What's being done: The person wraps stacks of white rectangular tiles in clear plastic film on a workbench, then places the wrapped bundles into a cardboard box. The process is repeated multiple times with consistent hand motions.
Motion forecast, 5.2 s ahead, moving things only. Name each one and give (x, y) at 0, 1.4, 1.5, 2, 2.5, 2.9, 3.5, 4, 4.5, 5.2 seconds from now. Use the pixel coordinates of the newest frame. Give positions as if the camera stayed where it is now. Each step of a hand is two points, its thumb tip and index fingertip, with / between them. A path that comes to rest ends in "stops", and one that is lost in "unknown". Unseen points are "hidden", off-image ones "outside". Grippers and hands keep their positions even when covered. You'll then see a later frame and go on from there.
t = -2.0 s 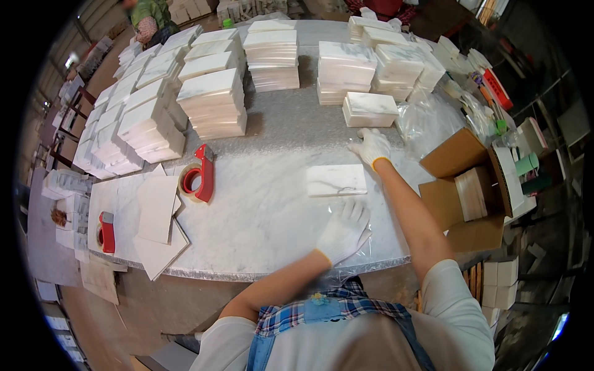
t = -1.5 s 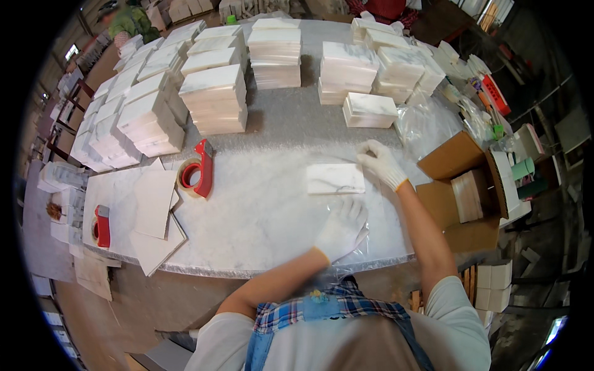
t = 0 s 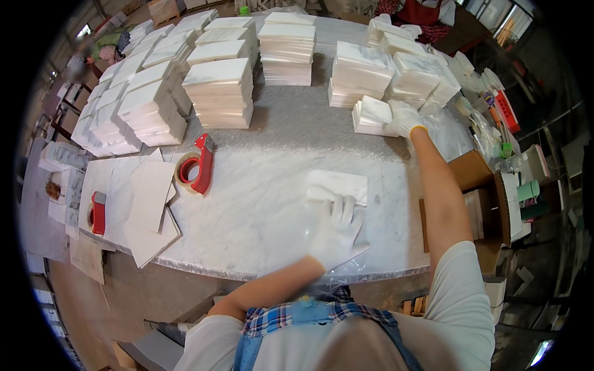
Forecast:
stack of white marble tiles: (337, 187) (337, 187) (337, 187) (342, 204) (343, 223) stops
white marble tile: (379, 110) (335, 189) (339, 191) (345, 201) (344, 207) stops
clear plastic film: (342, 243) (339, 253) (344, 251) (344, 251) (336, 252) (333, 249) (349, 185) (345, 171) (344, 175) (337, 162)
left hand: (366, 245)/(360, 214) (354, 243)/(352, 222) (341, 221)/(336, 193) (331, 197)/(314, 170) (317, 196)/(311, 176) (307, 200)/(309, 180) (327, 182)/(323, 161) (323, 162)/(322, 159) (333, 186)/(333, 185) (319, 171)/(316, 172)
right hand: (386, 127)/(391, 107) (344, 201)/(351, 156) (352, 185)/(369, 148) (370, 167)/(373, 154) (352, 254)/(374, 239) (360, 254)/(355, 253) (382, 162)/(375, 160) (359, 172)/(369, 159) (364, 183)/(363, 177) (360, 171)/(362, 166)

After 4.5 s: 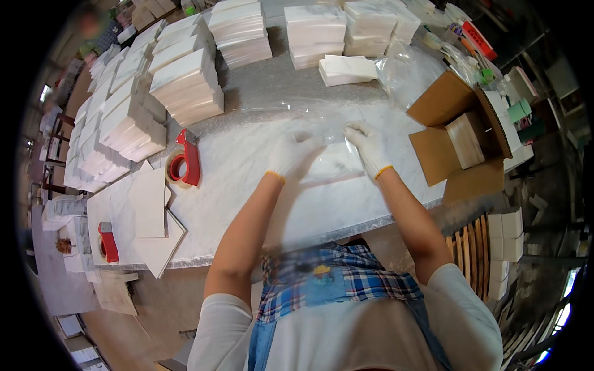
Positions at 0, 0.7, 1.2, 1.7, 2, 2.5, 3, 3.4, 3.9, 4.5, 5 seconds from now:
white marble tile: (348, 66) (348, 66) (346, 66) (345, 67) (345, 66) (338, 114) (322, 157) (323, 160) (328, 160) stops
clear plastic film: (320, 125) (312, 116) (312, 114) (304, 111) (304, 112) (297, 117) (303, 115) (306, 115) (311, 125) (334, 125) (345, 200)
left hand: (316, 141)/(316, 142) (300, 132)/(298, 135) (298, 133)/(295, 135) (296, 135)/(296, 137) (296, 134)/(295, 136) (301, 129)/(298, 133) (300, 131)/(298, 134) (300, 130)/(297, 133) (300, 117)/(301, 115) (322, 147)/(319, 122) (317, 233)/(324, 220)
right hand: (347, 131)/(345, 127) (340, 122)/(341, 117) (353, 81)/(353, 52) (357, 80)/(342, 54) (354, 81)/(341, 53) (351, 136)/(340, 92) (337, 182)/(320, 142) (332, 182)/(318, 144) (326, 123)/(326, 122) (374, 132)/(362, 107) (374, 238)/(367, 232)

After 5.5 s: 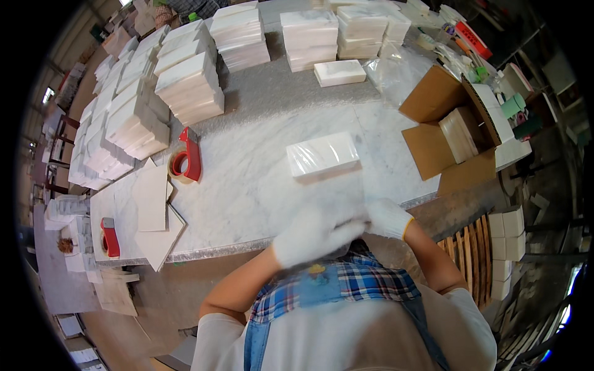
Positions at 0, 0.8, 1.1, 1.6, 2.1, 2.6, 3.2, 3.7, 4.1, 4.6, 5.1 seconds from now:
white marble tile: (339, 70) (337, 70) (337, 72) (326, 107) (320, 152) (326, 151) stops
clear plastic film: (332, 190) (334, 191) (334, 194) (335, 192) (334, 188) (335, 188) (331, 195) (321, 127) (321, 127) (321, 137) (322, 134)
left hand: (353, 231)/(355, 222) (350, 226)/(359, 211) (349, 226)/(360, 212) (352, 223)/(359, 209) (350, 225)/(358, 210) (349, 227)/(358, 211) (300, 173)/(297, 148) (307, 132)/(310, 135) (303, 124)/(305, 128) (301, 133)/(302, 140) (303, 130)/(304, 135)
right hand: (363, 224)/(356, 224) (354, 82)/(344, 60) (352, 84)/(342, 63) (345, 125)/(338, 89) (341, 169)/(329, 129) (352, 163)/(367, 151) (361, 185)/(356, 191) (362, 106)/(345, 106) (351, 86)/(347, 89) (346, 83)/(336, 66) (349, 99)/(346, 71)

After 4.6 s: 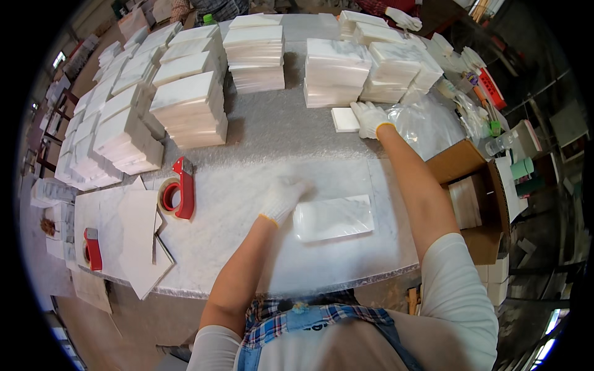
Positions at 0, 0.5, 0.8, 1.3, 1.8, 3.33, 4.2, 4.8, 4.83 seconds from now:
stack of white marble tiles: (335, 232) (335, 232) (335, 232) (335, 232) (335, 232) (343, 219) (337, 213) (333, 232) (333, 232)
white marble tile: (353, 119) (365, 133) (344, 207) (333, 214) (337, 215) (345, 204) (337, 203) hidden hidden
clear plastic film: (329, 190) (331, 186) (323, 172) (328, 172) (335, 155) (345, 217) (338, 215) (336, 240) (336, 239)
left hand: (310, 183)/(309, 189) (312, 180)/(312, 184) (315, 174)/(314, 178) (310, 166)/(311, 172) (318, 168)/(327, 163) (322, 220)/(331, 195) (320, 209)/(304, 185) (319, 248)/(288, 206) (320, 254)/(287, 206)
right hand: (364, 127)/(356, 106) (368, 155)/(370, 121) (361, 224)/(350, 178) (348, 219)/(348, 172) (348, 169)/(341, 158) (371, 232)/(370, 224) (363, 191)/(367, 180) (353, 239)/(366, 201) (352, 244)/(368, 202)

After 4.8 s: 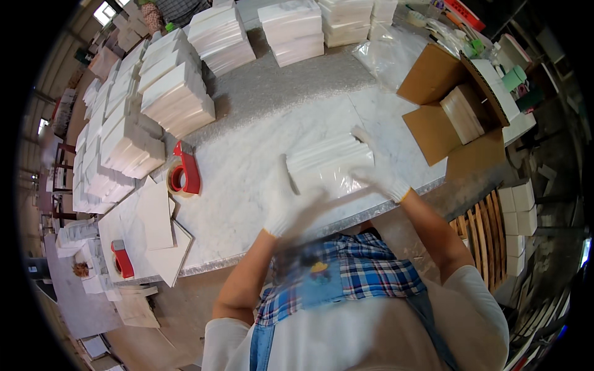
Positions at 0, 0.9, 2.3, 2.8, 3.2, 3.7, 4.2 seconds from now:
stack of white marble tiles: (329, 168) (331, 171) (262, 206) (256, 186) (347, 191) (449, 114) hidden
clear plastic film: (332, 173) (331, 173) (261, 206) (256, 185) (346, 198) (450, 117) hidden
cardboard box: (461, 111) (461, 111) (461, 111) (461, 111) (461, 111) (455, 98) (446, 93)
left hand: (320, 189)/(279, 154) (334, 193)/(291, 156) (281, 221)/(244, 180) (274, 212)/(248, 177) (334, 186)/(342, 174) (449, 103)/(451, 101) (475, 103)/(470, 100)
right hand: (349, 173)/(354, 130) (363, 166)/(360, 139) (278, 227)/(231, 182) (273, 211)/(259, 149) (355, 178)/(355, 159) (509, 95)/(514, 89) (504, 95)/(501, 97)

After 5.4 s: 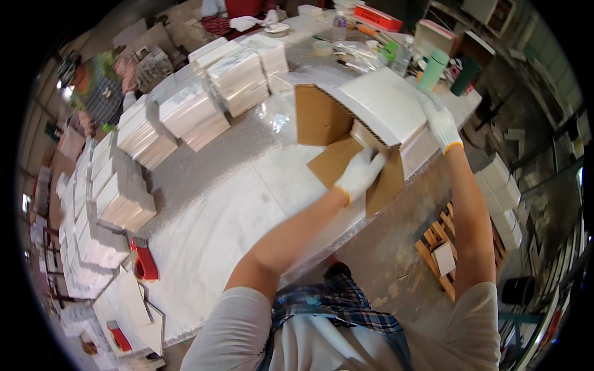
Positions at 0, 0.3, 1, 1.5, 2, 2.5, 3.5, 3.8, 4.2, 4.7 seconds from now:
stack of white marble tiles: (368, 138) (376, 125) (376, 125) (376, 125) (376, 125) (376, 125) (390, 120) (389, 126) stops
cardboard box: (373, 125) (379, 126) (361, 135) (361, 135) (361, 135) (361, 135) (381, 138) stops
left hand: (384, 153)/(379, 158) (316, 242)/(309, 226) (302, 278)/(294, 255) (303, 275)/(293, 255) (278, 286)/(281, 277) (281, 285)/(284, 277) (329, 125)/(319, 129) (342, 101)/(322, 98) (366, 115)/(354, 87) (358, 173)/(354, 147)
right hand: (422, 96)/(422, 91) (423, 99)/(429, 92) (333, 152)/(331, 124) (289, 158)/(293, 134) (274, 119)/(275, 105) (291, 173)/(289, 155) (386, 191)/(389, 193) (427, 175)/(422, 172) (438, 146)/(455, 134) (391, 184)/(402, 170)

